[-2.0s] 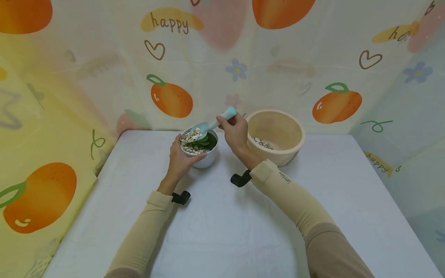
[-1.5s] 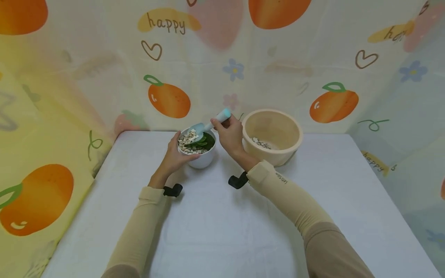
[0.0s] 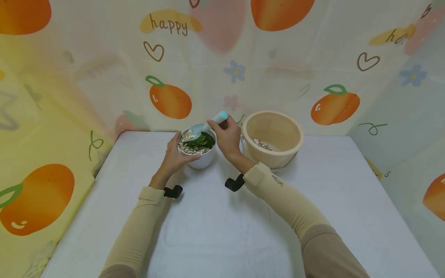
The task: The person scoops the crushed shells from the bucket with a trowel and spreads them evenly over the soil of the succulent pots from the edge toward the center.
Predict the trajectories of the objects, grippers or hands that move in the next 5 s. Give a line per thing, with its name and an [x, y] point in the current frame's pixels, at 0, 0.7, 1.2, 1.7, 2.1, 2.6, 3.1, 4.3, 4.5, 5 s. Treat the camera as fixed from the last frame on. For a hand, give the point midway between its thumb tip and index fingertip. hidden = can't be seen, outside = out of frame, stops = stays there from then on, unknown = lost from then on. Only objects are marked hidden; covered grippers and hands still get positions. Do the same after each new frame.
light blue garden trowel: [205, 127] [204, 128] [204, 127] [204, 128] [203, 128] [205, 127] [205, 128] [220, 122] [224, 120] [233, 116]
right hand: [207, 121] [203, 123] [204, 121] [203, 123] [203, 123] [205, 121] [205, 123] [228, 112] [233, 110] [245, 106]

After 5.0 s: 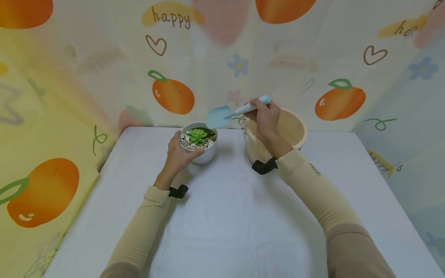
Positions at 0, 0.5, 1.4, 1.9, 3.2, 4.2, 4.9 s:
light blue garden trowel: [236, 112] [250, 105] [284, 104] [294, 113] [287, 126] [281, 131] [272, 129]
left hand: [189, 140] [188, 137] [206, 121] [222, 123] [247, 133] stops
right hand: [248, 101] [262, 92] [295, 91] [305, 101] [283, 116] [274, 123] [267, 120]

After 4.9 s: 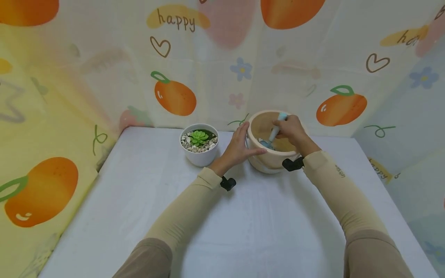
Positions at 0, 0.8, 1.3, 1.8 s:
light blue garden trowel: [274, 133] [274, 131] [278, 130] [282, 128]
right hand: [269, 123] [272, 122] [281, 117] [288, 113]

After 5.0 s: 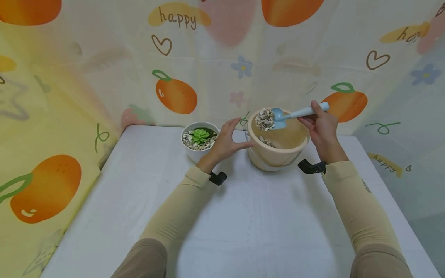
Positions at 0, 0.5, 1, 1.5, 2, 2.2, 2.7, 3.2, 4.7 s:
light blue garden trowel: [289, 116] [285, 114] [274, 112] [260, 113] [248, 113] [247, 113] [238, 113] [230, 116] [219, 123]
left hand: [243, 130] [236, 128] [227, 128] [218, 127] [206, 125] [202, 124] [193, 126] [190, 131] [189, 137]
right hand: [308, 102] [303, 100] [290, 99] [276, 101] [264, 101] [261, 101] [253, 102] [244, 104] [228, 113]

